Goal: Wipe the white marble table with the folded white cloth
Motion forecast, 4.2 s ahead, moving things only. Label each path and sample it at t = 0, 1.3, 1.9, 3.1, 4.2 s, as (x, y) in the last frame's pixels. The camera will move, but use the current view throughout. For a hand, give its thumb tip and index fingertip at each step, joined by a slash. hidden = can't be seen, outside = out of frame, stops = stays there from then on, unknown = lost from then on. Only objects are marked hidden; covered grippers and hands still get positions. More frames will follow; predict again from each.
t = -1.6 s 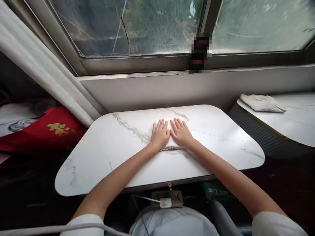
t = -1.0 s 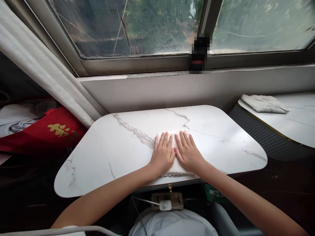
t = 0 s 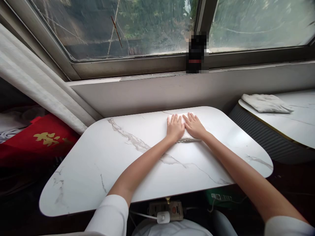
folded white cloth: (185, 129) (211, 120) (231, 162) (173, 135) (132, 127)
left hand: (182, 123)/(180, 116) (210, 116)/(207, 110) (233, 160)/(226, 143) (171, 129)/(171, 121) (128, 122)/(130, 116)
right hand: (185, 123)/(183, 116) (211, 112)/(210, 109) (231, 154)/(229, 140) (174, 129)/(174, 120) (129, 123)/(131, 116)

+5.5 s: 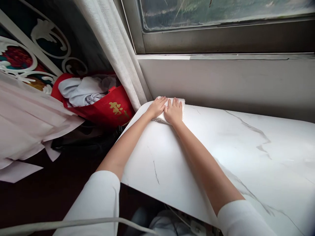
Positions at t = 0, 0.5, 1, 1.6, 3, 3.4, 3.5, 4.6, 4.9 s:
folded white cloth: (166, 110) (169, 171) (197, 120) (218, 147) (295, 198) (306, 200) (298, 177) outside outside
left hand: (164, 105)/(168, 99) (166, 163)/(170, 146) (197, 114)/(197, 107) (218, 141)/(217, 129) (303, 196)/(297, 169) (309, 191)/(300, 166) (300, 170)/(291, 149) outside outside
right hand: (167, 106)/(170, 99) (168, 166)/(167, 146) (200, 116)/(199, 107) (221, 144)/(219, 130) (298, 192)/(294, 165) (309, 187)/(301, 163) (302, 168)/(291, 148) outside outside

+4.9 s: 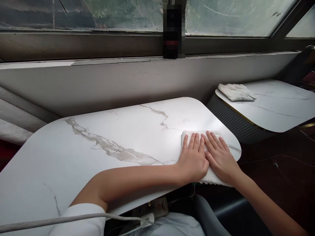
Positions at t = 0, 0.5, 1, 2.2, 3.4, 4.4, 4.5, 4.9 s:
folded white cloth: (206, 157) (175, 110) (176, 113) (152, 115) (141, 178) (124, 116) (124, 119) (110, 168)
left hand: (208, 156)/(203, 138) (174, 107)/(173, 100) (174, 110)/(172, 102) (149, 110)/(148, 104) (137, 169)/(141, 151) (119, 112)/(120, 105) (119, 114)/(120, 107) (106, 162)/(110, 144)
right hand: (206, 151)/(201, 134) (176, 104)/(174, 99) (176, 108)/(173, 102) (151, 110)/(150, 103) (145, 177)/(138, 152) (122, 112)/(123, 104) (121, 114)/(123, 106) (108, 165)/(110, 145)

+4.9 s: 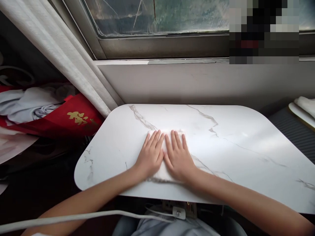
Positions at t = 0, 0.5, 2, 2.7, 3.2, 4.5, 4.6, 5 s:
folded white cloth: (164, 156) (158, 137) (115, 136) (123, 127) (110, 172) (159, 170) (162, 176) (172, 124)
left hand: (161, 149)/(165, 135) (155, 131)/(156, 121) (111, 130)/(116, 121) (121, 122)/(127, 114) (106, 162)/(112, 146) (157, 165)/(159, 147) (160, 172)/(163, 152) (171, 119)/(171, 111)
right hand: (163, 152)/(165, 135) (157, 133)/(157, 120) (113, 130)/(118, 119) (122, 122)/(127, 112) (101, 166)/(111, 146) (156, 167)/(155, 146) (160, 175)/(158, 151) (171, 116)/(171, 109)

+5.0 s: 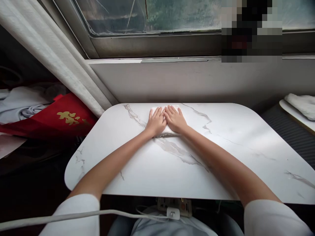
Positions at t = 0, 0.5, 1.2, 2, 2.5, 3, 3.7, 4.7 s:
folded white cloth: (167, 123) (176, 116) (193, 167) (197, 116) (223, 181) (218, 125) (232, 127) (247, 122)
left hand: (165, 118)/(165, 109) (175, 112)/(175, 105) (192, 160)/(198, 144) (195, 112)/(196, 105) (227, 186)/(223, 159) (217, 120)/(217, 111) (233, 123)/(229, 112) (247, 117)/(245, 109)
right hand: (165, 114)/(165, 108) (176, 109)/(176, 104) (194, 162)/(191, 142) (199, 111)/(198, 104) (225, 178)/(224, 155) (221, 119)/(218, 111) (234, 121)/(229, 112) (247, 114)/(244, 108)

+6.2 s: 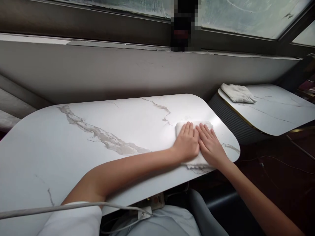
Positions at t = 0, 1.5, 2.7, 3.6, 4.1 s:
folded white cloth: (197, 145) (159, 165) (139, 135) (109, 115) (102, 125)
left hand: (198, 142)/(196, 127) (156, 159)/(160, 142) (137, 124)/(140, 116) (105, 107)/(109, 101) (98, 117)/(103, 108)
right hand: (200, 137)/(196, 126) (159, 160)/(157, 140) (137, 129)/(139, 116) (106, 110)/(108, 101) (98, 120)/(103, 108)

